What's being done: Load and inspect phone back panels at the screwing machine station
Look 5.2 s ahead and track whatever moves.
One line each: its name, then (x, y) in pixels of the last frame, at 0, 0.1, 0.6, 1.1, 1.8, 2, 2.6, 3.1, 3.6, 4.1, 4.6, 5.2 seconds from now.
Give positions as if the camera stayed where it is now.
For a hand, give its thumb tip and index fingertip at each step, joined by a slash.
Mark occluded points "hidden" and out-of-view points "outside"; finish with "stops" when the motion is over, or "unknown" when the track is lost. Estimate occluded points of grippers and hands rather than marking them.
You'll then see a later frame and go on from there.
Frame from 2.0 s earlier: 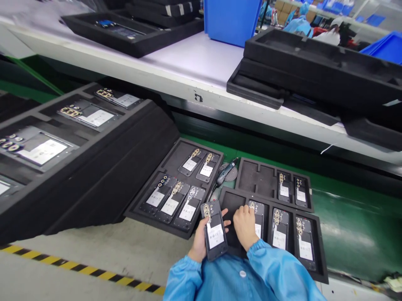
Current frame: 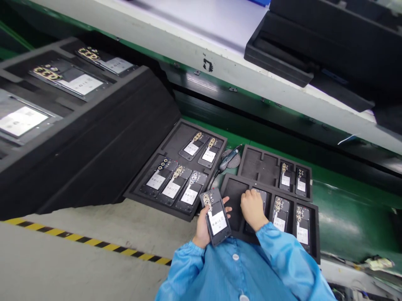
right hand: (244, 198)/(243, 201) (243, 199)/(241, 201) (242, 201)/(240, 202) (239, 202)/(235, 207) (249, 208)/(246, 216) (247, 176)/(246, 183) (247, 160)/(246, 163) (246, 203)/(244, 202) (245, 203)/(242, 205) (241, 201)/(238, 204) (251, 217)/(248, 218) (249, 199)/(251, 203)

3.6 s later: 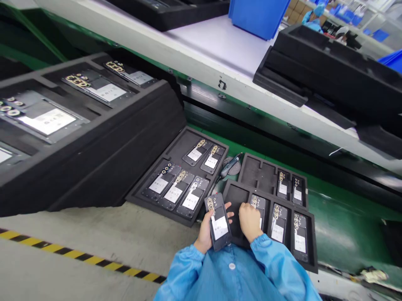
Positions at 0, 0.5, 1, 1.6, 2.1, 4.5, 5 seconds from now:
black phone back panel with white label: (218, 221) (219, 224) (221, 220) (223, 217) (223, 220) (324, 227) outside
black phone back panel with white label: hidden hidden hidden hidden hidden (256, 206) (240, 213)
left hand: (215, 207)/(227, 202) (215, 208)/(228, 204) (215, 206)/(228, 204) (215, 207)/(228, 203) (214, 207)/(226, 203) (255, 215)/(258, 217) (246, 210)/(241, 207)
right hand: (246, 209)/(243, 211) (242, 207)/(239, 210) (256, 217)/(252, 219) (253, 201)/(254, 205) (258, 176)/(255, 176) (264, 244)/(259, 229) outside

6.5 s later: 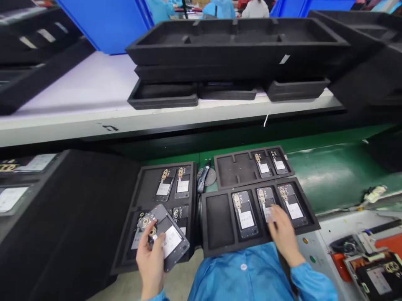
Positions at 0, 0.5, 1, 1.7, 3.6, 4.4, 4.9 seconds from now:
black phone back panel with white label: (165, 237) (169, 248) (179, 241) (214, 230) (219, 212) (219, 212) hidden
black foam tray: (253, 166) (253, 166) (253, 166) (253, 166) (251, 167) (254, 196) (256, 218)
left hand: (166, 231)/(153, 221) (165, 241)/(155, 231) (173, 235)/(164, 225) (204, 223)/(199, 211) (208, 214)/(206, 205) (191, 213)/(202, 207) (206, 221)/(208, 217)
right hand: (270, 222)/(267, 212) (208, 221)/(207, 206) (213, 263)/(223, 244) (230, 220)/(223, 213) (270, 172)/(272, 172) (288, 205)/(288, 210) unknown

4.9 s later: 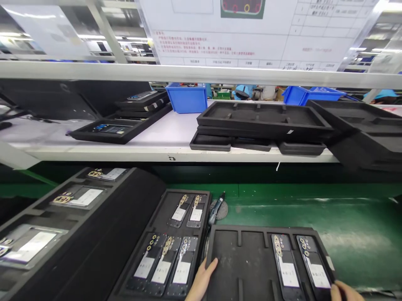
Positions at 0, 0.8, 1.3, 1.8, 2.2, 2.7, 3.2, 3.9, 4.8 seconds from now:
black foam tray: (269, 266) (267, 270) (272, 267) (271, 266) (272, 267) (274, 267) (274, 267) (259, 267) (261, 267)
black phone back panel with white label: (286, 266) (286, 266) (286, 266) (286, 266) (286, 266) (286, 266) (286, 266) (286, 266) (320, 242)
left hand: (217, 257)/(218, 254) (220, 259)/(222, 259) (222, 247)/(220, 239) (232, 237)/(234, 239) (228, 227)/(230, 229) (224, 209)/(222, 209) (216, 209)/(216, 208) (229, 239)/(231, 232) (235, 238)/(234, 235)

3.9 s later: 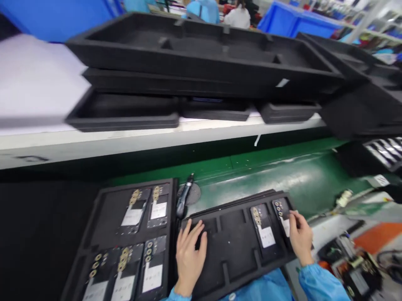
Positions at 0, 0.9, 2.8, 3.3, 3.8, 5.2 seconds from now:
black foam tray: (239, 247) (239, 246) (258, 251) stops
black phone back panel with white label: (263, 228) (263, 224) (152, 261) (135, 267) (140, 278) outside
black phone back panel with white label: hidden outside hidden hidden (274, 269) hidden
left hand: (203, 235)/(205, 226) (211, 232)/(209, 227) (148, 252)/(160, 234) (119, 262)/(139, 241) (122, 272)/(139, 246) unknown
right hand: (289, 216)/(287, 213) (260, 240)/(272, 222) unknown

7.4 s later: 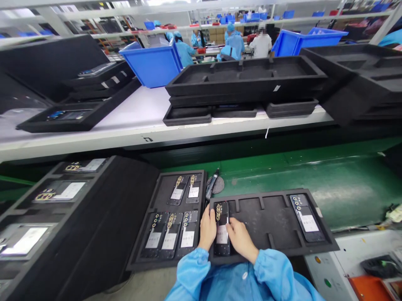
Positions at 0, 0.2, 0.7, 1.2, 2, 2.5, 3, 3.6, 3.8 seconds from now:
black phone back panel with white label: (222, 228) (236, 226) (246, 215) (245, 218) (250, 225) (255, 236) (250, 230) (228, 231) (224, 228)
left hand: (211, 210)/(210, 204) (212, 210)/(211, 204) (214, 210)/(211, 203) (214, 210)/(211, 204) (219, 231)/(229, 222) (229, 250)/(238, 240) (222, 245)/(228, 238) (217, 247)/(219, 245) (215, 229)/(213, 221)
right hand: (224, 224)/(226, 226) (242, 217)/(238, 224) (258, 214)/(247, 206) (255, 217)/(246, 209) (259, 227)/(251, 215) (255, 250)/(253, 221) (252, 247)/(247, 222) (230, 239)/(228, 233) (226, 238)/(226, 227)

